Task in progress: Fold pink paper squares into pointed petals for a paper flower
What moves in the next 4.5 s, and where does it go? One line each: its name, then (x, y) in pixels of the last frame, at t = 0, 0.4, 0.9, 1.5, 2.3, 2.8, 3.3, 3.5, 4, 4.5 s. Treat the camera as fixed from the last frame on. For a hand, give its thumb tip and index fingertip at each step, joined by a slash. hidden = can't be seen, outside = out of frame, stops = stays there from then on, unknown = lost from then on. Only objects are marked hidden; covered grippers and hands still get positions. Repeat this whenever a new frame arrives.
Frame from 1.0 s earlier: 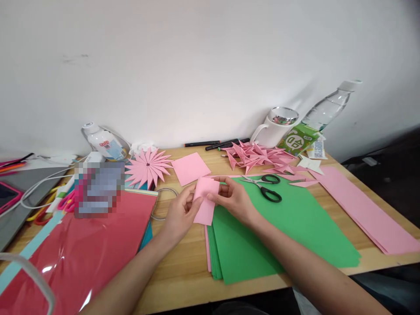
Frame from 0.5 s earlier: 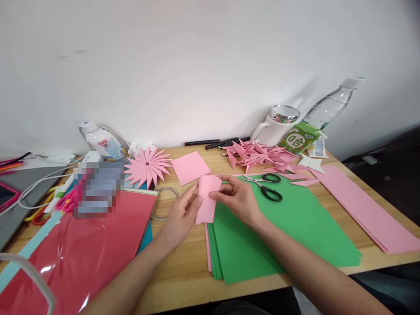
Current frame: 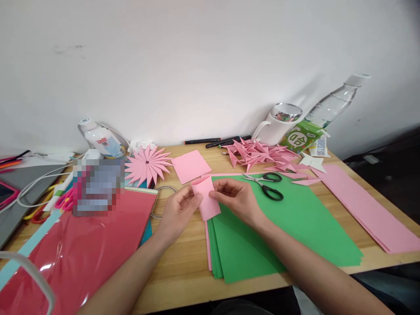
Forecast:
pink paper square: (206, 198) (204, 203) (204, 214) (206, 219) (197, 196) stops
left hand: (205, 196)/(207, 184) (204, 196)/(205, 188) (203, 198)/(203, 193) (202, 197)/(201, 196) (185, 182)/(181, 182) (184, 182)/(179, 181) (186, 183)/(180, 181) stops
right hand: (210, 194)/(211, 190) (208, 198)/(211, 196) (204, 210)/(205, 207) (205, 210)/(204, 209) (209, 198)/(210, 195) (211, 192)/(213, 192) (212, 191)/(214, 193) (211, 191)/(214, 193) (212, 191)/(216, 194) (214, 188)/(214, 189)

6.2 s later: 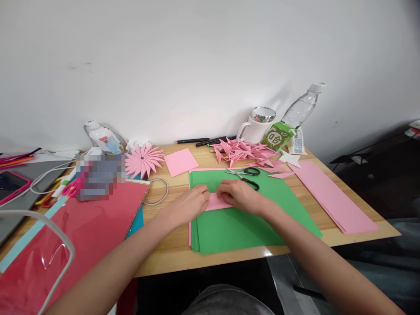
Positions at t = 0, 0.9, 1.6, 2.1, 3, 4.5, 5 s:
pink paper square: (216, 201) (212, 202) (220, 202) (216, 203) (215, 211) (195, 187) (198, 198)
left hand: (208, 200)/(206, 208) (216, 208)/(210, 206) (219, 210)/(212, 204) (202, 216)/(211, 203) (204, 201)/(206, 208) (185, 185)/(194, 184) (197, 192)/(200, 192)
right hand: (226, 195)/(221, 201) (217, 207)/(218, 213) (235, 208)/(237, 213) (237, 208)/(240, 214) (220, 195)/(224, 202) (208, 174)/(205, 178) (198, 185)/(200, 168)

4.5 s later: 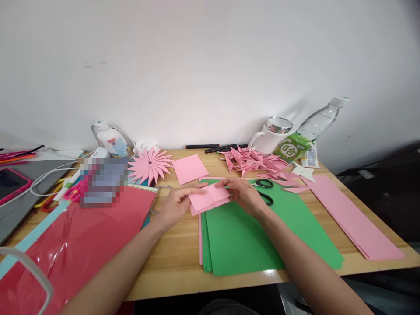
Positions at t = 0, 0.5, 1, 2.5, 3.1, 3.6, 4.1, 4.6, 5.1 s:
pink paper square: (209, 198) (213, 211) (213, 209) (211, 217) (212, 220) (203, 205) (201, 198) stops
left hand: (198, 195)/(208, 195) (213, 205)/(214, 203) (214, 205)/(216, 201) (209, 199)/(207, 198) (210, 202)/(209, 202) (199, 190)/(196, 190) (193, 184)/(188, 183) stops
right hand: (223, 184)/(219, 188) (214, 197)/(215, 178) (211, 200)/(215, 188) (210, 213)/(213, 203) (209, 217)/(211, 207) (209, 213)/(213, 210) (212, 203)/(214, 202) (212, 199)/(214, 201) (214, 196)/(215, 201)

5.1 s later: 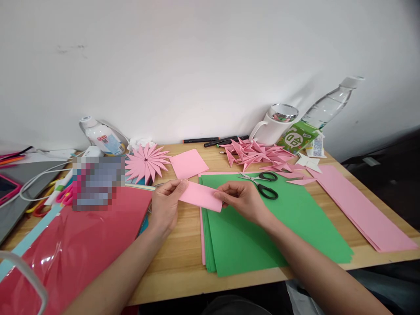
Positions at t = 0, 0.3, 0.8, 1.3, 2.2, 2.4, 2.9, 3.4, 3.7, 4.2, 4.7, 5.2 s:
pink paper square: (200, 196) (202, 196) (215, 204) (229, 214) (226, 217) (227, 217) (230, 216) (227, 217) (227, 217) (223, 215) (198, 185) (194, 184)
left hand: (190, 182)/(187, 180) (191, 184)/(187, 181) (204, 197)/(201, 196) (215, 211)/(218, 223) (227, 223)/(225, 225) (225, 224)/(223, 225) (230, 227)/(224, 223) (211, 232)/(220, 222) (209, 229)/(219, 223) (213, 227)/(210, 192) (193, 187)/(194, 182) (185, 184)/(189, 179)
right hand: (214, 194)/(216, 199) (213, 193)/(215, 195) (224, 202)/(229, 203) (239, 207)/(239, 205) (232, 220)/(232, 229) (240, 220)/(239, 229) (250, 223)/(249, 229) (253, 226)/(251, 233) (260, 220)/(263, 229) (233, 217)/(237, 216) (206, 195)/(205, 183) (204, 196)/(207, 192)

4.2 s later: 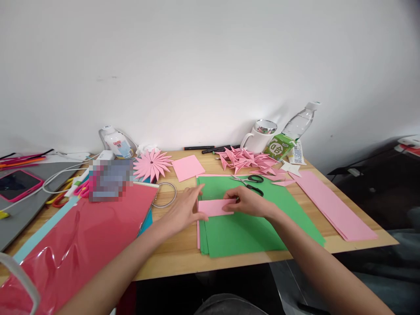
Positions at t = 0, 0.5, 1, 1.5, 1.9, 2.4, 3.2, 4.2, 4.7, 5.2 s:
pink paper square: (216, 207) (196, 180) (192, 179) (193, 179) (193, 179) (193, 179) (198, 184) (195, 175) (196, 178) (200, 183)
left hand: (207, 217)/(206, 188) (191, 180)/(192, 178) (185, 178)/(189, 176) (185, 179)/(188, 176) (185, 179)/(189, 176) (188, 179)/(190, 178) (196, 192)/(192, 182) (184, 175)/(184, 171) (193, 185)/(194, 178) (196, 189)/(200, 181)
right hand: (224, 209)/(228, 208) (202, 187)/(202, 180) (200, 188)/(203, 186) (205, 180)/(209, 187) (206, 178)/(211, 187) (204, 182)/(205, 182) (197, 194)/(201, 183) (206, 181)/(209, 185) (208, 179)/(213, 176) (210, 198)/(207, 193)

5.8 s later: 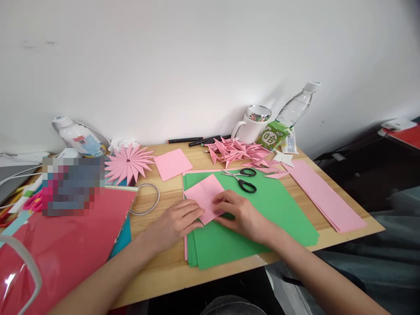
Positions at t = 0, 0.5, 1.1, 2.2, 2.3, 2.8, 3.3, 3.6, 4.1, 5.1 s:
left hand: (202, 226)/(210, 217) (207, 233)/(220, 225) (213, 237)/(214, 220) (222, 257)/(217, 218) (222, 256)/(216, 217) (222, 257)/(217, 218) (217, 255)/(216, 209) (211, 238)/(216, 205) (205, 226)/(215, 214) unknown
right hand: (215, 218)/(215, 216) (214, 209)/(215, 204) (218, 207)/(207, 199) (218, 213)/(203, 198) (218, 213)/(203, 198) (217, 205)/(213, 204) (216, 210)/(212, 205) (218, 213)/(212, 206) (218, 209)/(211, 204) (219, 217)/(211, 205)

